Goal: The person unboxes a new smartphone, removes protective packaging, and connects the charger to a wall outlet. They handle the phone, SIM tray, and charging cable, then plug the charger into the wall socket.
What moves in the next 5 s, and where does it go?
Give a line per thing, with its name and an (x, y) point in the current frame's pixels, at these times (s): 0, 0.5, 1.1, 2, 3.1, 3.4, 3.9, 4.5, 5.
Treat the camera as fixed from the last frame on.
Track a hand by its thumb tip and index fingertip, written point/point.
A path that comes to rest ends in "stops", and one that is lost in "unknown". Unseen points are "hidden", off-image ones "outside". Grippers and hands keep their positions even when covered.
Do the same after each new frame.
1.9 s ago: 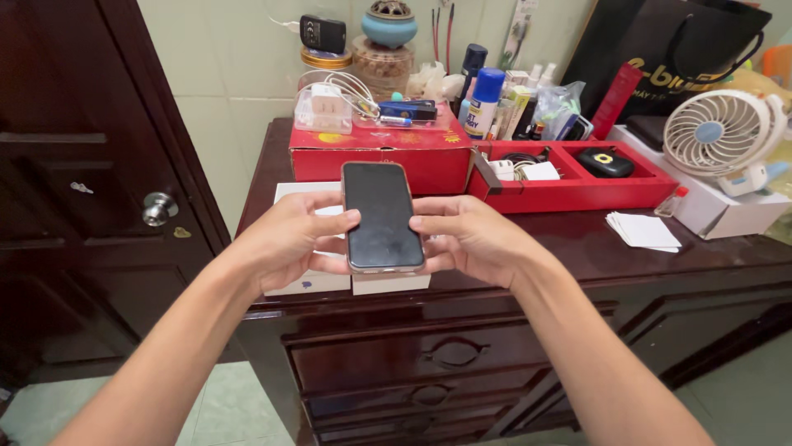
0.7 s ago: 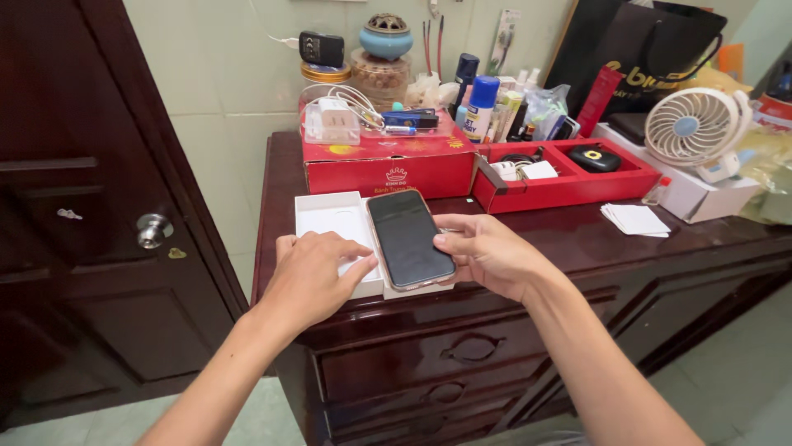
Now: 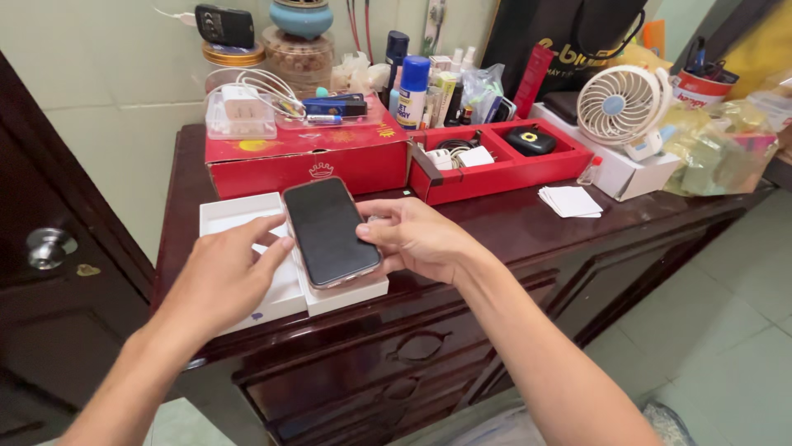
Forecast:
black smartphone in clear case: (330, 230) (323, 236) (327, 248) (295, 243) (310, 233) (308, 235) (310, 245) (314, 239) (312, 231)
left hand: (286, 244)/(284, 217) (294, 233)/(291, 225) (310, 243)/(295, 231) (279, 254)/(275, 249) (279, 239)/(302, 225) (279, 227)/(298, 217) (290, 227)/(298, 226) (290, 227)/(273, 213) (291, 218)/(268, 185)
right hand: (359, 230)/(341, 217) (349, 238)/(339, 229) (349, 251)/(352, 230) (321, 252)/(321, 225) (344, 236)/(338, 219) (363, 212)/(373, 198) (370, 216)/(366, 208) (364, 211)/(365, 191) (357, 186)/(354, 168)

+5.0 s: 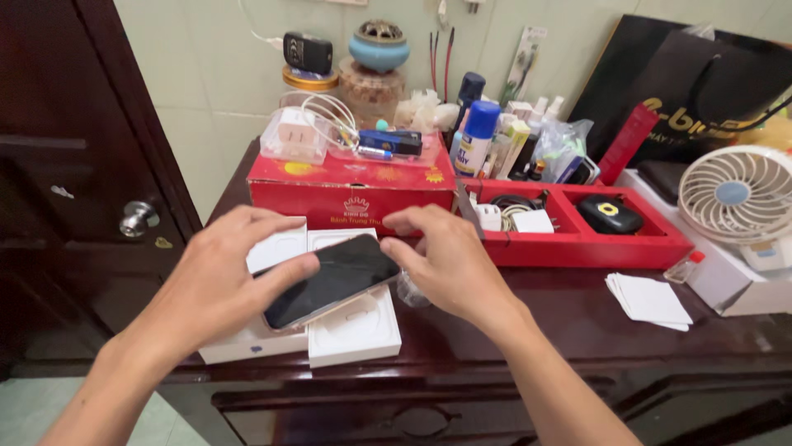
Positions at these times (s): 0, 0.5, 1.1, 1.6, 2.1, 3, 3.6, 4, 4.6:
white charger with cable: (297, 128) (297, 128) (305, 130) (306, 135) (296, 132) (256, 84) (212, 65) (219, 64) (253, 40)
left hand: (304, 267)/(295, 225) (292, 124)/(278, 85) (305, 149)/(294, 113) (306, 151)/(299, 118) (305, 152)/(292, 117) (275, 106)/(253, 50) (237, 78)/(205, 30) (247, 97)/(201, 9) (167, 39)/(147, 10)
right hand: (385, 244)/(388, 222) (329, 133)/(332, 98) (321, 144)/(330, 129) (330, 147)/(332, 140) (354, 119)/(350, 116) (340, 54)/(333, 45) (219, 19)/(222, 34) (211, 48)/(214, 55) (245, 38)/(250, 30)

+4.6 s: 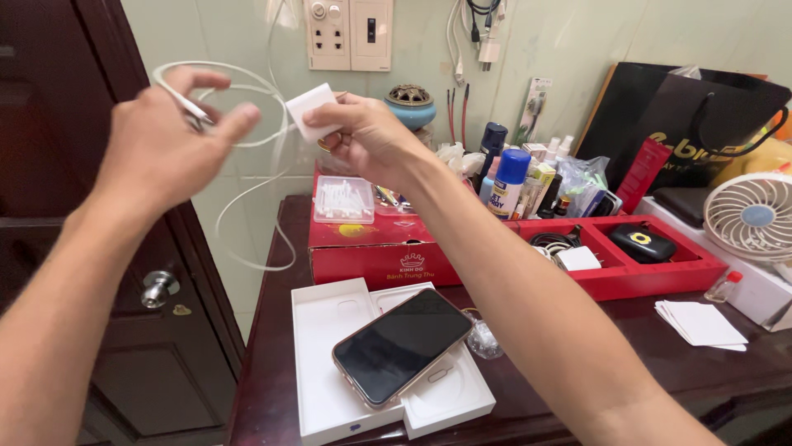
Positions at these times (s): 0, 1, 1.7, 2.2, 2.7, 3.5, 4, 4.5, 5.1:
white charger with cable: (314, 113) (352, 102) (385, 102) (382, 99) (368, 110) (339, 102) (348, 90) (340, 79) (337, 63)
left hand: (242, 120)/(215, 94) (201, 123)/(259, 146) (134, 103)/(155, 145) (151, 231)/(136, 269) (177, 195)/(140, 209) (216, 88)/(243, 115) (274, 102)/(275, 102) (313, 104)/(306, 30) (331, 91)/(333, 42)
right hand: (309, 112)/(307, 103) (318, 106)/(322, 103) (385, 79)/(374, 96) (379, 89)/(372, 95) (359, 109)/(354, 107) (339, 101)/(332, 99) (350, 89)/(361, 87) (343, 78)/(353, 70) (342, 94)/(342, 39)

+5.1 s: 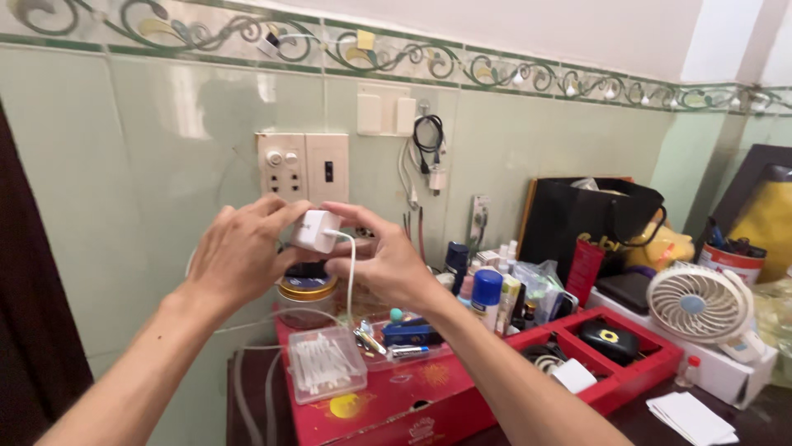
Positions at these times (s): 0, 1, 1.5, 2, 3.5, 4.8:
white charger with cable: (318, 230) (315, 194) (284, 191) (282, 192) (271, 183) (273, 197)
left hand: (310, 255)/(309, 208) (232, 203)/(228, 208) (235, 212)/(230, 220) (236, 211)/(234, 213) (241, 218)/(241, 204) (216, 244)/(209, 240)
right hand: (331, 266)/(324, 208) (312, 212)/(329, 174) (293, 212)/(292, 174) (293, 211)/(285, 174) (281, 212)/(264, 177) (274, 211)/(270, 181)

